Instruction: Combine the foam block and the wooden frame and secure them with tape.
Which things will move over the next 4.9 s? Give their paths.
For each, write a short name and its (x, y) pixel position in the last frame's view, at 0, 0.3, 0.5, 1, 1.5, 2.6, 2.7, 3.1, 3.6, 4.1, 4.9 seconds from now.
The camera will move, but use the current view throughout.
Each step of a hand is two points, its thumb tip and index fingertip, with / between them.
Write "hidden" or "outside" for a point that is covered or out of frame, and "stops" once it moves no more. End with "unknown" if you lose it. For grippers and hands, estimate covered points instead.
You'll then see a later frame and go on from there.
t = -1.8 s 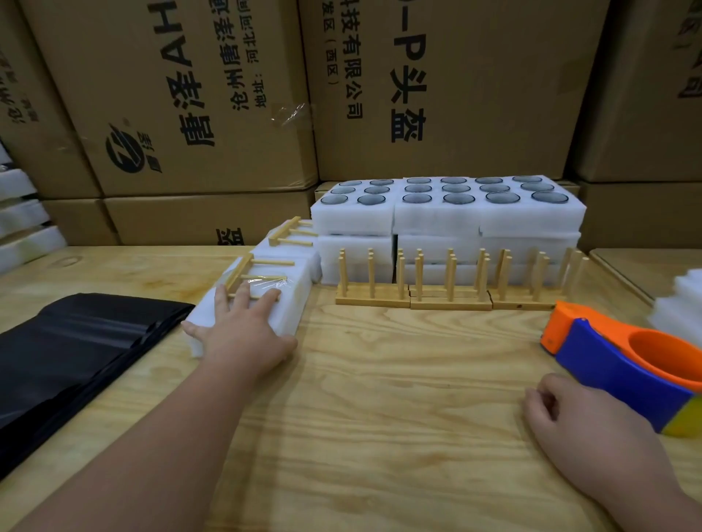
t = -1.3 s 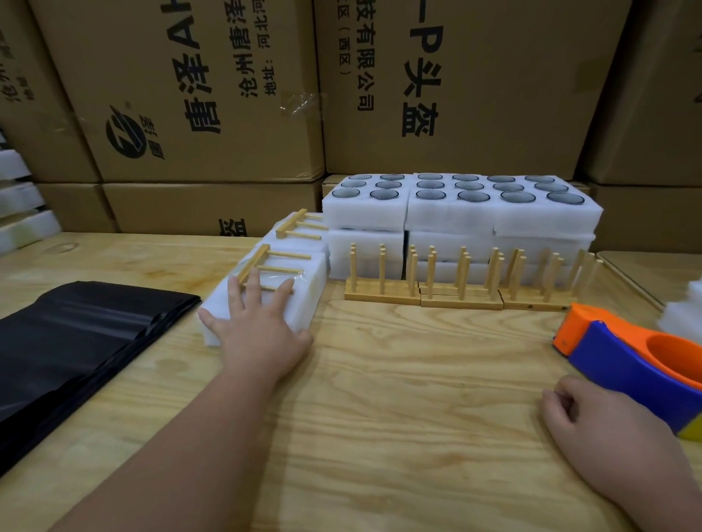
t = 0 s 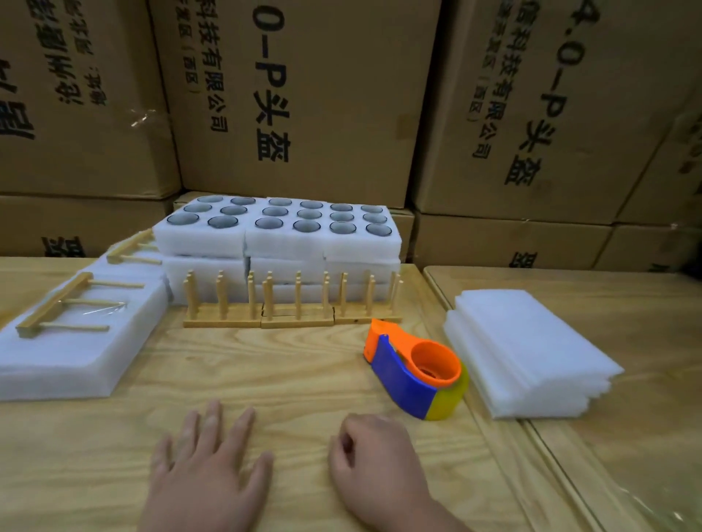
white foam block holding six glass cups: (361, 230) (361, 230) (361, 230) (357, 227) (362, 211) (298, 357) (303, 387) (305, 438) (326, 437) (322, 470) (314, 479)
left hand: (275, 437)/(255, 384) (278, 449)/(264, 376) (277, 479)/(257, 464) (278, 454)/(259, 432) (275, 456)/(260, 449) (267, 437)/(248, 388) (258, 439)/(246, 390) (240, 427)/(243, 393) (245, 430)/(244, 398) (240, 429)/(245, 403) (336, 442)/(328, 389)
right hand: (335, 443)/(348, 454) (345, 464)/(342, 460) (363, 333)/(361, 334) (358, 249)/(343, 230) (376, 227)/(360, 216) (323, 388)/(298, 358) (324, 440)/(295, 406) outside/(303, 482) (292, 379)/(304, 344) (290, 405)/(307, 366) (311, 453)/(325, 383)

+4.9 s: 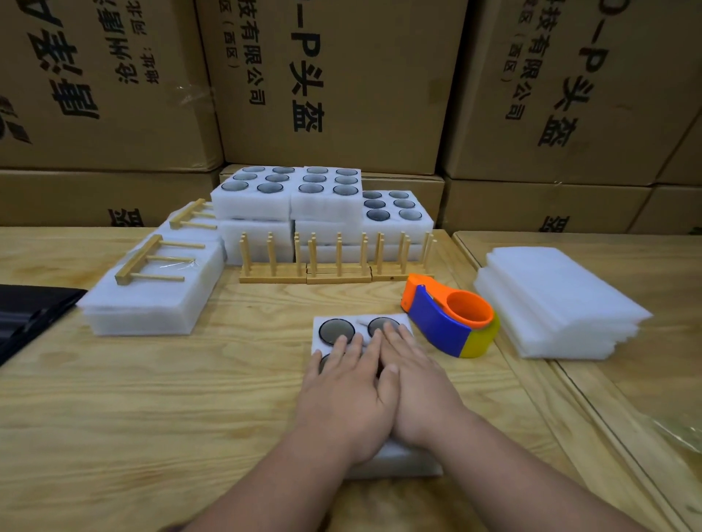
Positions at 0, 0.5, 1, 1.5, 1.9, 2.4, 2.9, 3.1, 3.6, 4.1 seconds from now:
thin white foam sheet: (563, 283) (563, 283) (563, 283) (558, 282) (555, 282) (578, 266) (515, 258) (439, 307) (387, 355) (374, 378)
left hand: (387, 363)/(376, 325) (320, 397)/(334, 364) (309, 404)/(319, 364) (309, 403)/(327, 366) (307, 403)/(325, 367) (307, 405)/(323, 373) (307, 403)/(324, 371) (306, 402)/(324, 372) (306, 403)/(323, 371) (299, 398)/(322, 367)
right hand: (364, 375)/(372, 322) (379, 383)/(388, 335) (446, 343)/(440, 350) (578, 300)/(629, 302) (579, 301)/(630, 299) (613, 275)/(655, 290) (568, 275)/(560, 286) (492, 320)/(484, 333) (429, 379)/(433, 364) (431, 391)/(422, 385)

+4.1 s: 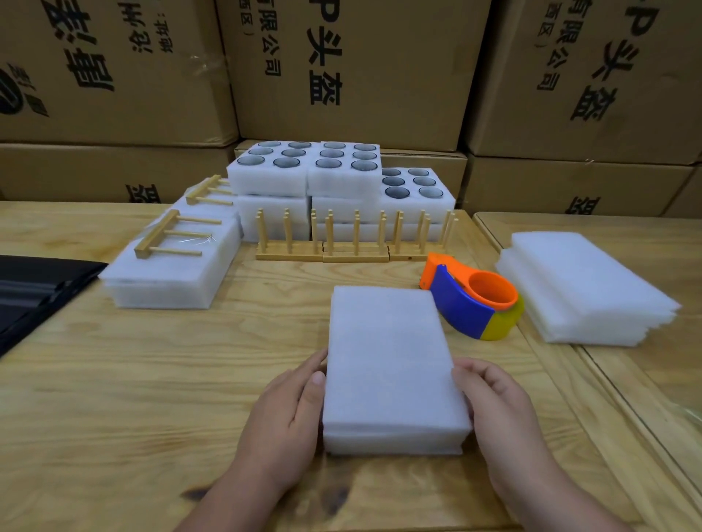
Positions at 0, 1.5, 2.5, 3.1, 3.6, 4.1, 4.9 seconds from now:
wooden frame with three pegs: (356, 246) (356, 246) (352, 243) (353, 241) (358, 221) (365, 251) (392, 328)
left hand: (318, 372)/(340, 343) (315, 355)/(312, 322) (314, 347)/(314, 307) (317, 346)/(314, 307) (317, 349)/(312, 312) stops
right hand: (451, 370)/(443, 365) (401, 248)/(398, 254) (356, 226)/(354, 225) (369, 229)/(357, 232) (375, 206)/(365, 211) (383, 239)/(382, 242) (411, 332)/(409, 330)

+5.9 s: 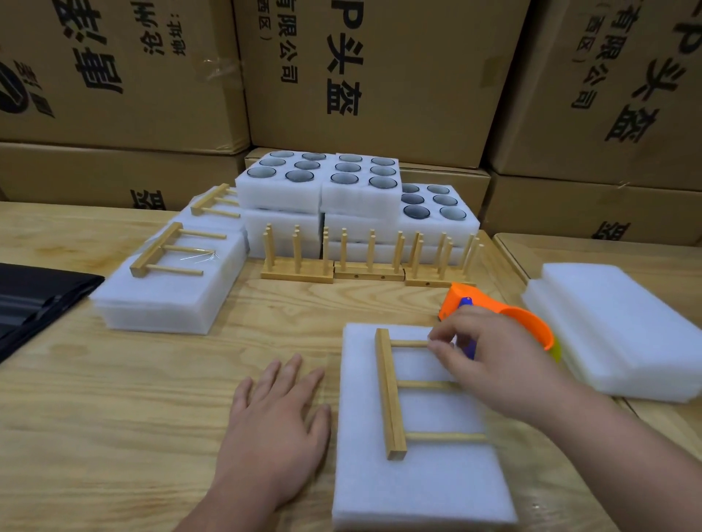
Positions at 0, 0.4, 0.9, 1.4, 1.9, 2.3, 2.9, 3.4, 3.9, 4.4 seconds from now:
orange and blue tape dispenser: (499, 325) (490, 330) (491, 325) (533, 310) (506, 325) (469, 355) (481, 380) (497, 399) (491, 422) (469, 386)
left hand: (324, 395)/(318, 351) (326, 393)/(320, 350) (324, 394)/(320, 351) (324, 397)/(317, 353) (365, 357)/(346, 315) (493, 485)/(406, 301) (385, 387)/(365, 289) (430, 460)/(454, 368) (418, 451)/(433, 437) (375, 344)/(393, 348)
right hand: (431, 345)/(431, 347) (475, 336)/(493, 317) (471, 339)/(501, 343) (539, 292)/(527, 304) (560, 300)/(506, 283) (514, 322)/(440, 317) (475, 456)/(473, 406) (478, 462)/(476, 409) (494, 485)/(480, 419) (479, 444)/(473, 397)

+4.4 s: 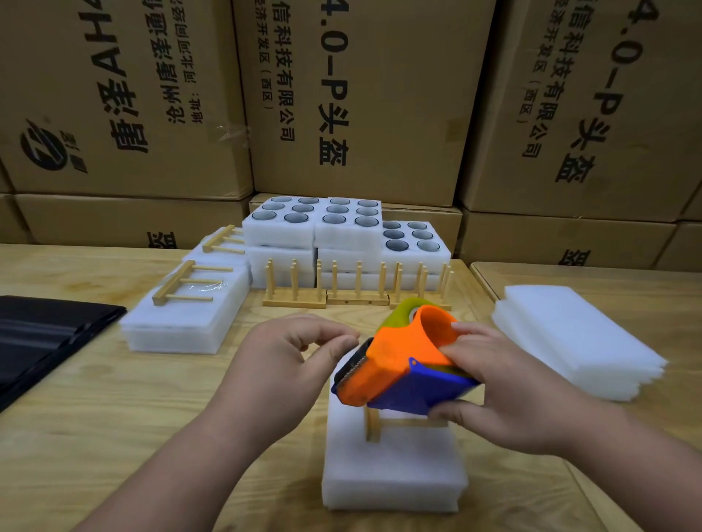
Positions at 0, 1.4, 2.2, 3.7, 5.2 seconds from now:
orange and blue tape dispenser: (408, 360) (463, 312) (455, 315) (473, 361) (506, 384)
left hand: (349, 340)/(361, 342) (298, 369)/(303, 385) (323, 390)/(310, 425) (419, 382)/(383, 323) (462, 424)/(405, 342)
right hand: (427, 412)/(428, 383) (436, 277)/(464, 293) (418, 286)/(454, 296) (444, 326)/(471, 340) (542, 402)/(500, 344)

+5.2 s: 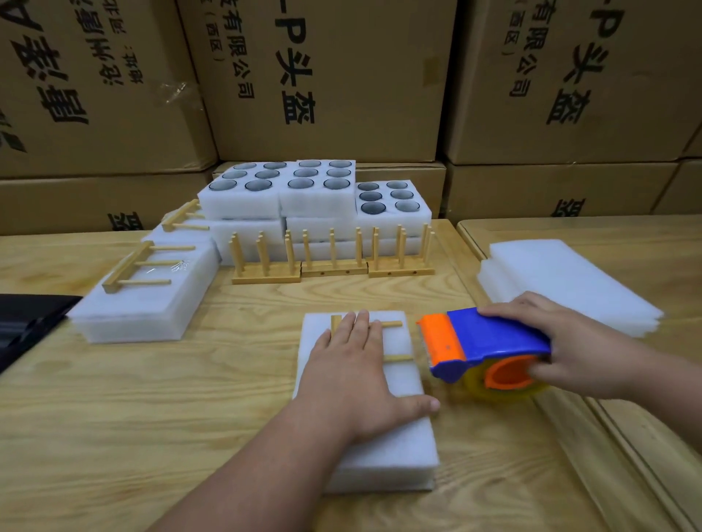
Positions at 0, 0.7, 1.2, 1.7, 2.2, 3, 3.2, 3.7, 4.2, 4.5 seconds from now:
white foam block holding six glass cups: (367, 411) (367, 411) (367, 411) (367, 411) (367, 411) (367, 411) (367, 411) (363, 409) (362, 411) (323, 417)
thin white foam sheet: (365, 385) (365, 385) (365, 385) (365, 385) (365, 385) (365, 385) (365, 385) (362, 384) (361, 385) (321, 393)
wooden frame with three pegs: (371, 358) (371, 358) (371, 358) (371, 358) (371, 358) (371, 358) (371, 358) (363, 359) (363, 359) (323, 366)
orange and blue tape dispenser: (485, 351) (493, 351) (443, 351) (446, 370) (508, 320) (459, 321) (454, 325) (460, 328) stops
left hand: (435, 399)/(377, 313) (437, 402)/(408, 329) (437, 400)/(390, 320) (434, 401)/(391, 322) (435, 399)/(387, 324) (418, 354)/(386, 298) (334, 318)/(314, 278) (310, 347)/(302, 336) (322, 347)/(305, 330) (278, 367)/(275, 353)
right hand: (525, 368)/(478, 309) (506, 343)/(448, 307) (425, 317)/(401, 310) (439, 360)/(410, 345) (466, 321)/(462, 289) (463, 345)/(446, 320) (451, 337)/(435, 311) (405, 332)/(392, 317) (404, 339)/(381, 334) (361, 355)/(349, 334)

